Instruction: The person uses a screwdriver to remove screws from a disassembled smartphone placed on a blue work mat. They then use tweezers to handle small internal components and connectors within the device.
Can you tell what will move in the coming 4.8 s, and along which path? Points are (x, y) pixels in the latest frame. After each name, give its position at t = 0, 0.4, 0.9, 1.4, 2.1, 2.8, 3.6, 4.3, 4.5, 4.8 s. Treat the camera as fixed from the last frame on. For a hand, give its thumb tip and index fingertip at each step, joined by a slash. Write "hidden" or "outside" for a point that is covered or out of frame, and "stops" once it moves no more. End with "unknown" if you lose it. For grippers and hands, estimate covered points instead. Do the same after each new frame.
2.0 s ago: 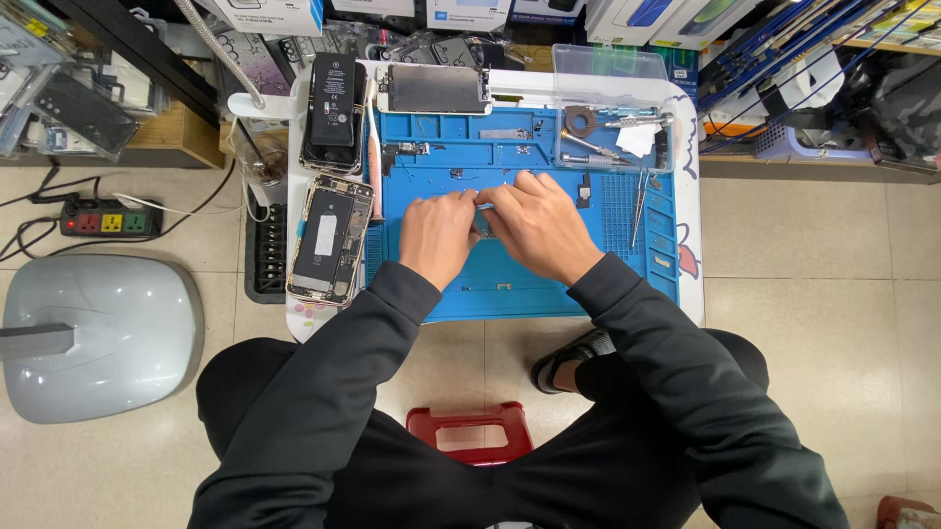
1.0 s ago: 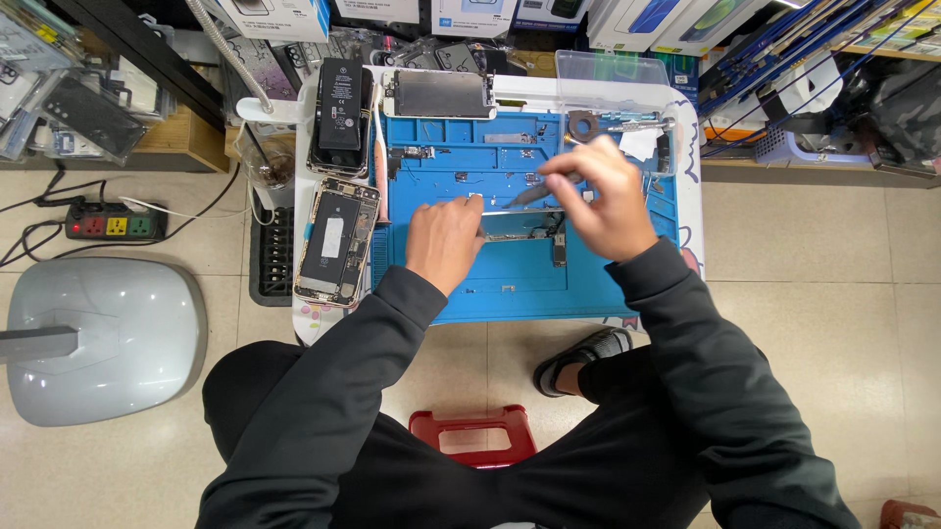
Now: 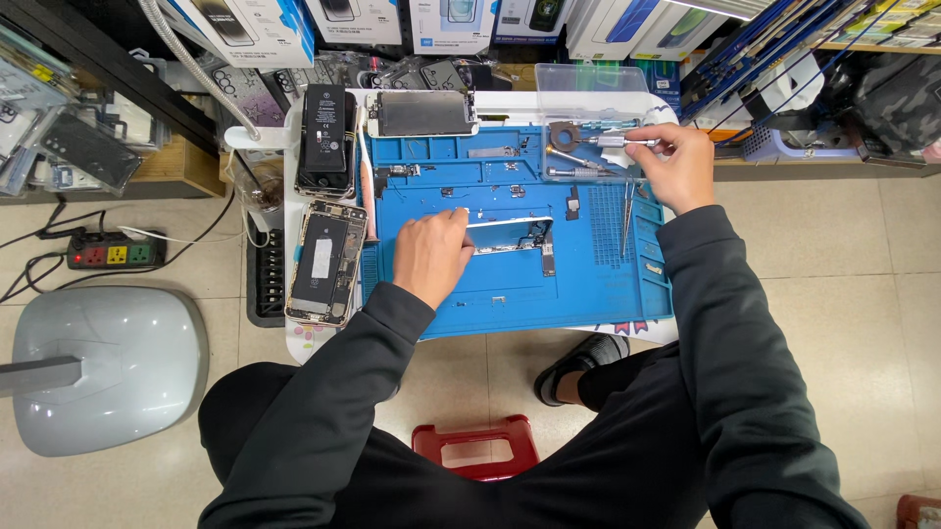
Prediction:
silver precision screwdriver: (615, 141) (609, 146) (604, 161) stops
metal tweezers: (626, 217) (626, 217) (626, 217) (626, 217) (607, 218) (528, 257) (506, 249) stops
right hand: (628, 146)/(628, 129) (623, 154)/(623, 138) (620, 162)/(618, 156) (626, 220)/(619, 184) (596, 220)/(595, 213) (517, 261)/(513, 254) (495, 250)/(495, 247) stops

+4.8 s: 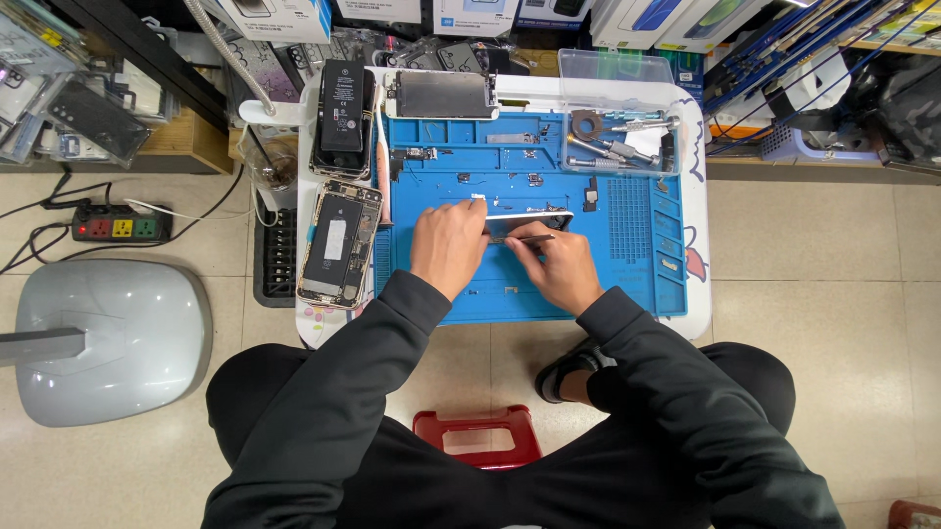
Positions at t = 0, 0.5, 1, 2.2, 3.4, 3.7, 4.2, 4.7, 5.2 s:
metal tweezers: (523, 240) (525, 238) (529, 237) (527, 244) (536, 245) (601, 213) (572, 130) (545, 129) (544, 130)
right hand: (512, 238)/(513, 237) (513, 237)/(514, 236) (514, 236)/(514, 236) (516, 248)/(514, 246) (521, 246)/(516, 247) (566, 208)/(561, 212) (550, 139)/(547, 143) (530, 140)/(531, 146) (527, 141)/(528, 143)

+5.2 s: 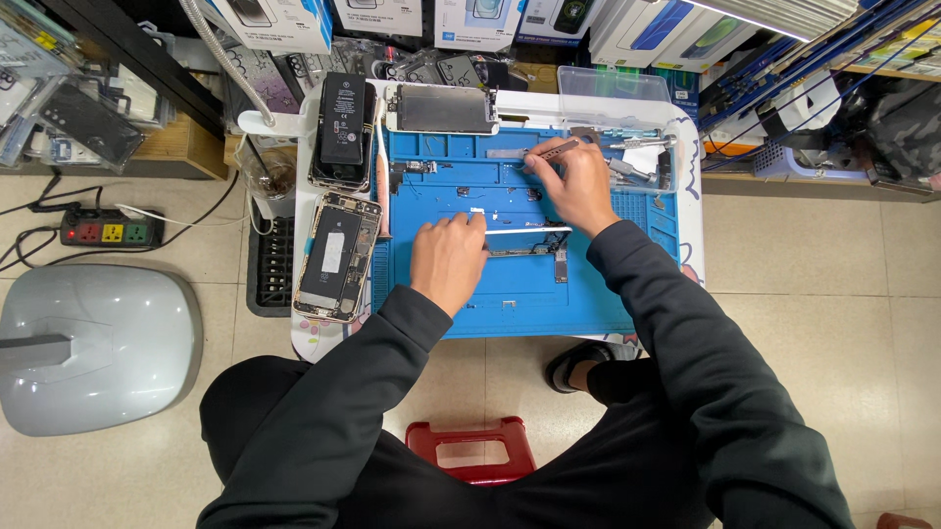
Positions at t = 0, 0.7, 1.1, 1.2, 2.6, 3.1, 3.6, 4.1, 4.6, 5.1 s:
silver precision screwdriver: (625, 168) (625, 168) (625, 168) (625, 168) (625, 165) (649, 162) (552, 232) (524, 234) stops
metal tweezers: (548, 153) (663, 226) (684, 228) (676, 233) (654, 233) stops
right hand: (528, 158)/(528, 160) (599, 224)/(601, 187) (650, 221)/(649, 219) (641, 224)/(642, 220) (639, 171)/(643, 164) (642, 159)/(643, 153) (548, 219)/(549, 226) (522, 229)/(526, 236) stops

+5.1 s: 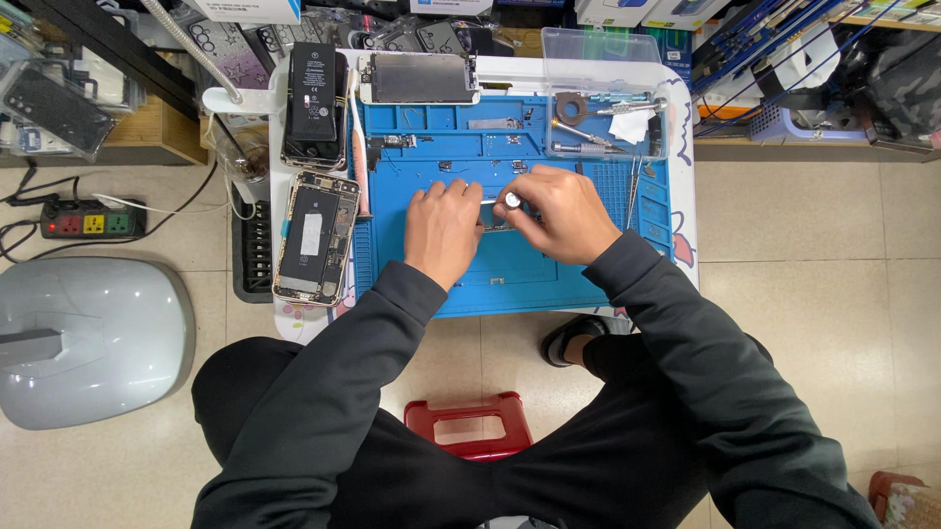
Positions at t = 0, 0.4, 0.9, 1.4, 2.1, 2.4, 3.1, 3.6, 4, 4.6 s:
silver precision screwdriver: (506, 206) (504, 207) (486, 203) stops
right hand: (503, 200)/(506, 207) (503, 203)/(505, 209) (486, 198)/(500, 206) (490, 196)/(483, 185) (488, 198)/(476, 176) (489, 197)/(483, 182) stops

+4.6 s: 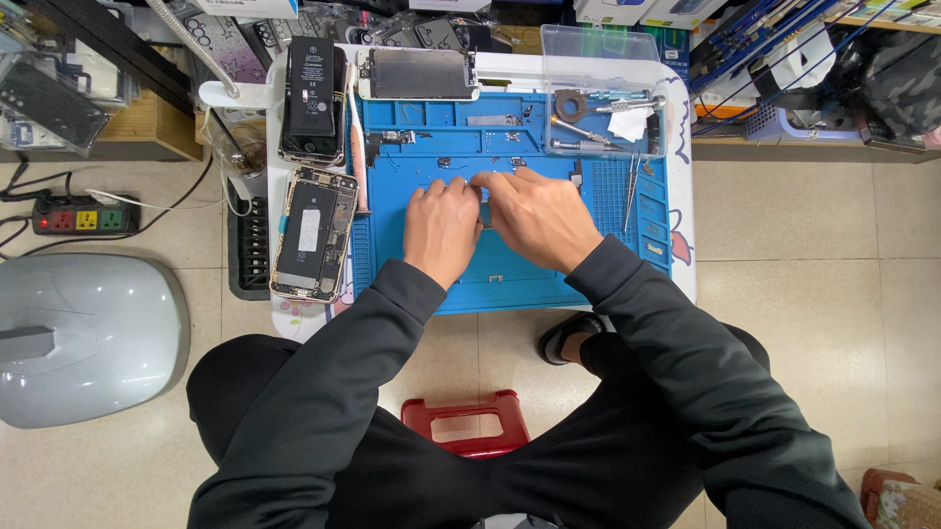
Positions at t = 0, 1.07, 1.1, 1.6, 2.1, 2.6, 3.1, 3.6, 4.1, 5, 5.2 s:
silver precision screwdriver: (484, 201) (488, 201) (488, 201) (487, 202) (488, 203) (491, 204) (577, 146) (623, 114) (614, 132) stops
opened smartphone with white-edged screen: (487, 220) (490, 219) (490, 219) (490, 218) (490, 219) (493, 218) (504, 213) stops
right hand: (493, 195)/(478, 180) (501, 196)/(481, 182) (501, 196)/(481, 182) (498, 197)/(477, 182) (498, 197)/(479, 183) (507, 194)/(487, 180) (596, 124)/(578, 114) (637, 116)/(635, 110) (629, 140)/(626, 124) (629, 200)/(623, 167) (615, 206)/(613, 198)

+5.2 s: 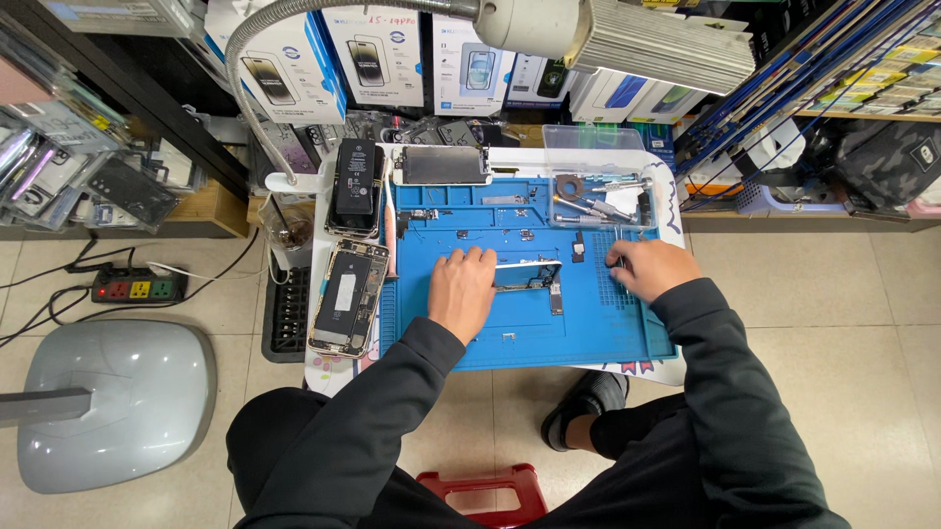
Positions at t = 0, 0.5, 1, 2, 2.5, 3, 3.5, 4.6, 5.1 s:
metal tweezers: (617, 264) (631, 261) (657, 255) (565, 290) (559, 291) (547, 280) (539, 280) stops
right hand: (615, 270)/(613, 264) (631, 273)/(624, 259) (627, 258)/(625, 254) (540, 299)/(539, 298) (536, 303)/(534, 299) (527, 289)/(523, 285) stops

